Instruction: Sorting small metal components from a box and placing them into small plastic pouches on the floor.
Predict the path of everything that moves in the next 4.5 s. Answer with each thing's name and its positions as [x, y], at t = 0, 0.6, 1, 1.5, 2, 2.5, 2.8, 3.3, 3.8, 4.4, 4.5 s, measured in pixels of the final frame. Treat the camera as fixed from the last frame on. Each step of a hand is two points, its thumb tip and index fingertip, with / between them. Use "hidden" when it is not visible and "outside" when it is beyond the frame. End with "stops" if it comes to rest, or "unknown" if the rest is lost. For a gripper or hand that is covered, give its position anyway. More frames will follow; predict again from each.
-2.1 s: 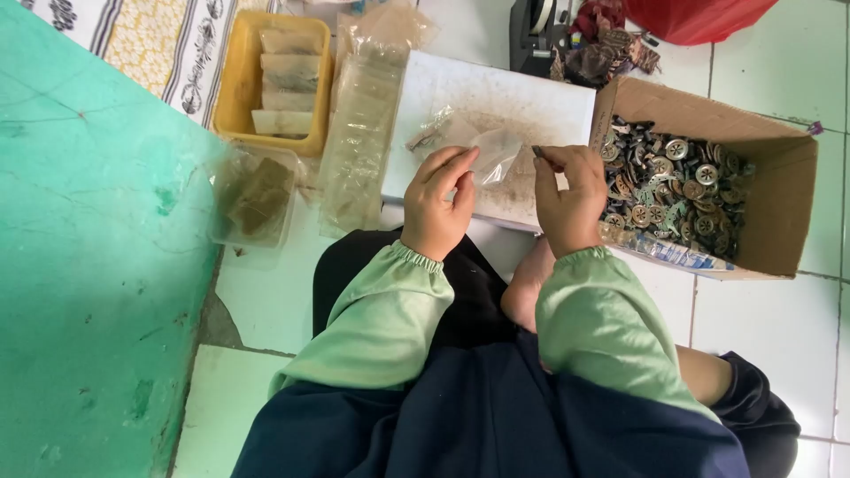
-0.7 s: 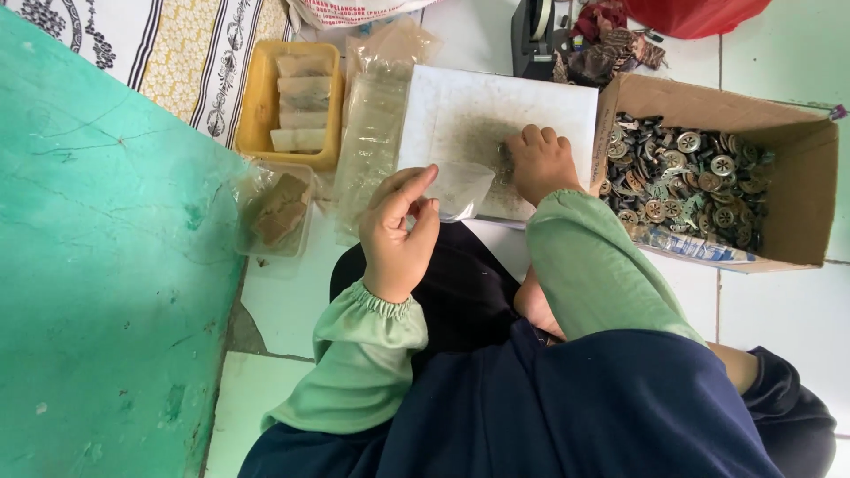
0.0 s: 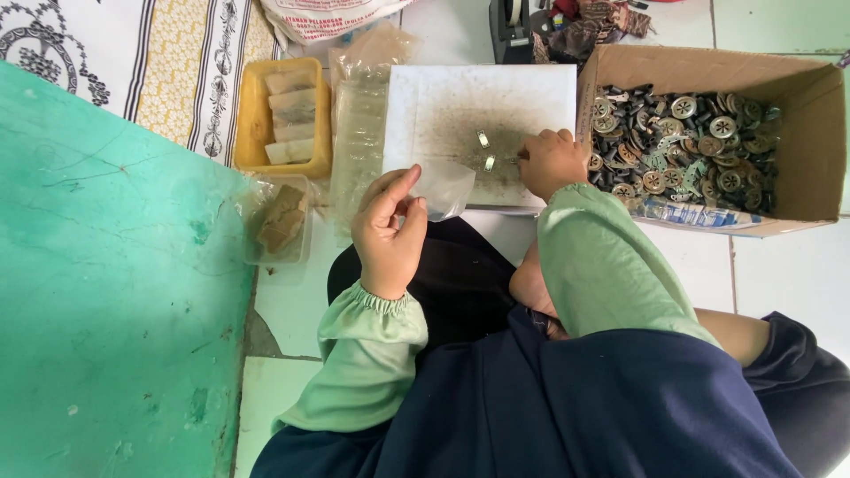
small clear plastic pouch: [444, 189] [461, 198] [419, 183] [425, 196] [409, 184] [413, 188] [411, 188] [413, 189] [410, 185] [439, 204] [443, 215]
small shiny metal clip: [518, 159] [497, 181] hidden hidden hidden hidden hidden hidden hidden hidden hidden
small shiny metal clip: [483, 138] [483, 138] [483, 138] [483, 138] [483, 138] [483, 138] [483, 138] [483, 138] [478, 139] [462, 186] [448, 205]
left hand: [418, 200]/[416, 167] [436, 209]/[437, 179] [390, 187]/[383, 158] [400, 206]/[391, 177] [389, 194]/[377, 167] [390, 200]/[381, 172] [388, 199]/[378, 172] [390, 199]/[380, 174] [388, 195]/[377, 170] [412, 208]/[411, 181] [417, 214]/[420, 186]
right hand: [523, 160]/[525, 158] [502, 179]/[501, 176] [516, 155]/[512, 149] [495, 167]/[502, 155] [492, 172]/[500, 163] [493, 178]/[503, 165] [506, 177]/[507, 168] [506, 163]/[508, 162] [489, 142]/[488, 130] [474, 177]/[479, 176] [462, 185]/[454, 193]

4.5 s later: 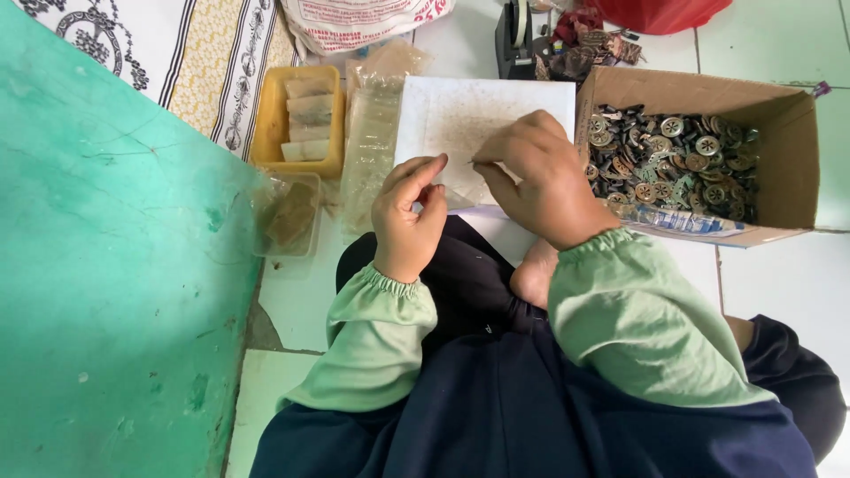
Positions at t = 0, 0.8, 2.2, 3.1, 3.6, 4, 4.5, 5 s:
small clear plastic pouch: [460, 186] [548, 289] [523, 147] [515, 166] [519, 176] [513, 179] [511, 173] [518, 164]
left hand: [435, 186]/[441, 156] [526, 260]/[550, 262] [500, 189]/[500, 186] [528, 185]/[541, 163] [525, 179]/[539, 148] [511, 175]/[515, 137] [512, 175]/[516, 138] [518, 183]/[514, 139]
right hand: [481, 154]/[475, 158] [559, 294]/[557, 274] [562, 193]/[535, 187] [539, 238]/[529, 226] [553, 178]/[549, 159] [518, 166]/[519, 135] [517, 168]/[519, 137] [519, 234]/[526, 181]

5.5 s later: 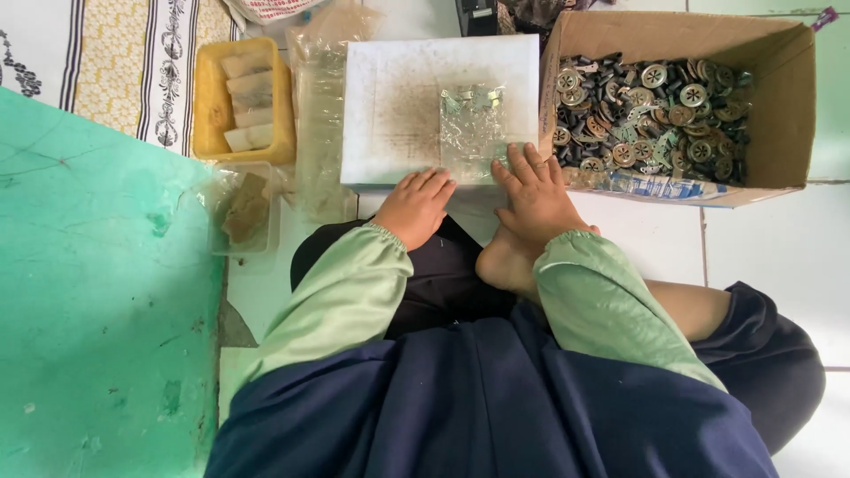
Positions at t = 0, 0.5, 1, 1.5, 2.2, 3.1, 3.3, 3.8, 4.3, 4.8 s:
left hand: [449, 208]/[455, 184] [443, 205]/[452, 186] [458, 198]/[452, 187] [446, 166]/[438, 146] [474, 201]/[473, 156] [458, 186]/[453, 181] [458, 182]/[452, 181] [461, 192]/[457, 186] [451, 171]/[454, 155] [464, 180]/[458, 177]
right hand: [499, 217]/[495, 164] [500, 187]/[489, 172] [505, 190]/[506, 189] [492, 169]/[506, 177] [493, 166]/[503, 157] [466, 191]/[476, 147] [482, 185]/[482, 169] [490, 189]/[492, 191] [493, 163]/[497, 156] [492, 163]/[505, 153]

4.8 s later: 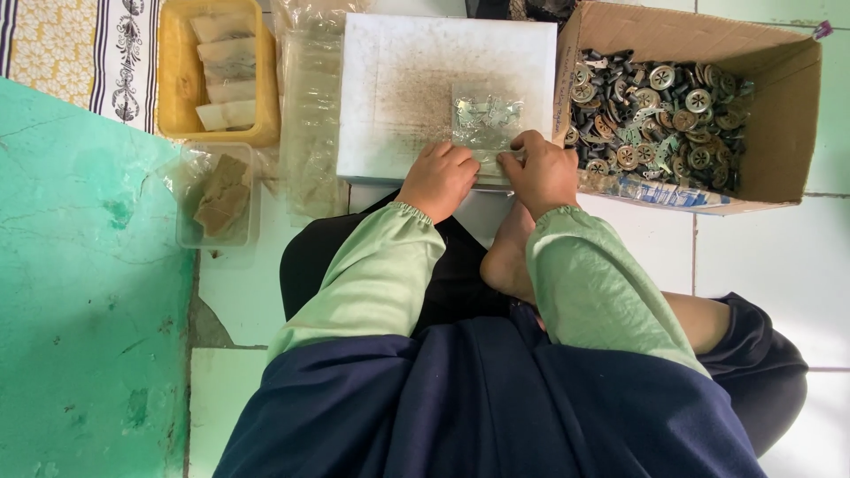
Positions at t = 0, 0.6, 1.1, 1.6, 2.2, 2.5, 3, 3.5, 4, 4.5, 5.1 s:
small clear plastic pouch: [485, 127] [482, 140] [486, 150] [489, 149] [490, 141] [490, 141] [486, 140] [482, 113] [479, 111] [477, 114] [472, 112]
left hand: [474, 175]/[468, 173] [474, 173]/[472, 173] [462, 174]/[471, 160] [471, 184]/[472, 181] [471, 159]/[473, 148] [483, 170]/[481, 167] [474, 168]/[477, 167] [464, 131]/[465, 140] [465, 137]/[468, 131] [466, 135]/[466, 131] [466, 135]/[462, 135]
right hand: [503, 159]/[517, 149] [506, 178]/[503, 170] [504, 175]/[509, 159] [500, 192]/[506, 179] [512, 151]/[511, 144] [510, 151]/[517, 142] [516, 170]/[517, 158] [514, 110]/[509, 103] outside outside [510, 21]/[519, 12]

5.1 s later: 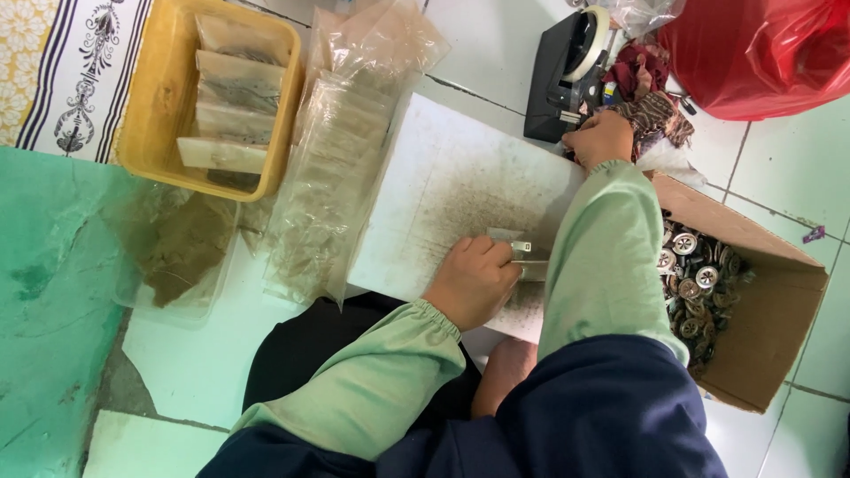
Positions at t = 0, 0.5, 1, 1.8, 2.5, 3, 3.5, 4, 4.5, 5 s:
small clear plastic pouch: [522, 255] [526, 251] [531, 245] [538, 242] [536, 249] [536, 243] [541, 244] [538, 245] [533, 249] [535, 243]
piece of clear tape: hidden [600, 178] [539, 269] [535, 253] [554, 269] [541, 258] [542, 254] [544, 260] hidden hidden
left hand: [508, 275]/[505, 277] [516, 272]/[505, 274] [514, 265]/[504, 273] [507, 265]/[503, 278] [511, 267]/[508, 274] [505, 260]/[527, 259] [519, 259]/[523, 261] [525, 268]/[526, 263] [509, 273]/[530, 258] [514, 285]/[524, 258]
right hand: [574, 136]/[586, 131] [611, 181]/[629, 180] [544, 271]/[559, 268] [542, 260]/[570, 255] [566, 273]/[589, 272] [542, 261]/[558, 263] [541, 260]/[557, 257] [538, 266]/[568, 269] [538, 284]/[562, 264] [531, 282]/[540, 268]

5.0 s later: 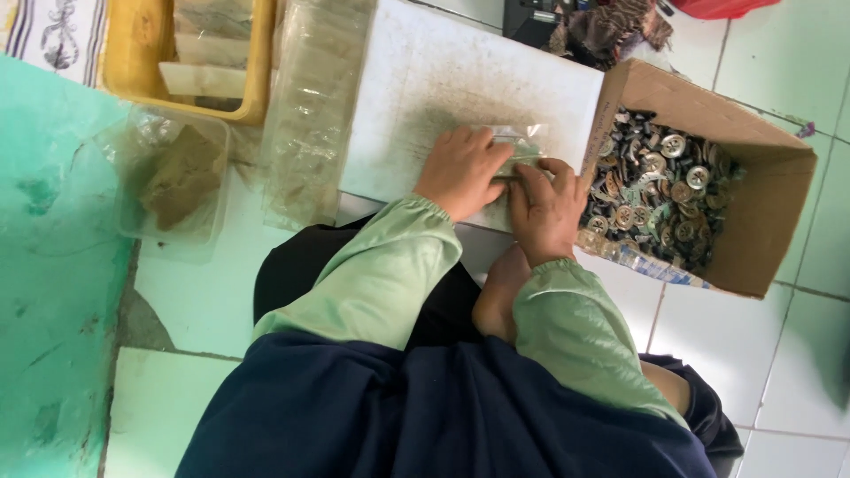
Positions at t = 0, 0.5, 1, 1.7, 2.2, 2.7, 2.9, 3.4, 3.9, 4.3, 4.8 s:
small clear plastic pouch: [515, 147] [516, 154] [377, 32] [208, 25] stops
left hand: [496, 187]/[503, 156] [492, 144]/[482, 155] [336, 40]/[310, 30] [189, 41]/[185, 30] [447, 206]/[424, 210] outside outside [453, 407]/[433, 399] [621, 465]/[594, 456] [643, 409]/[617, 400] [562, 335]/[558, 326]
right hand: [514, 183]/[520, 166] [509, 160]/[520, 149] [409, 41]/[410, 23] [308, 74]/[303, 54] [484, 247]/[484, 238] [504, 293]/[507, 284] [503, 291]/[507, 282] [570, 307]/[571, 297] [586, 264]/[599, 236] [575, 255]/[577, 240] [584, 264]/[579, 254]

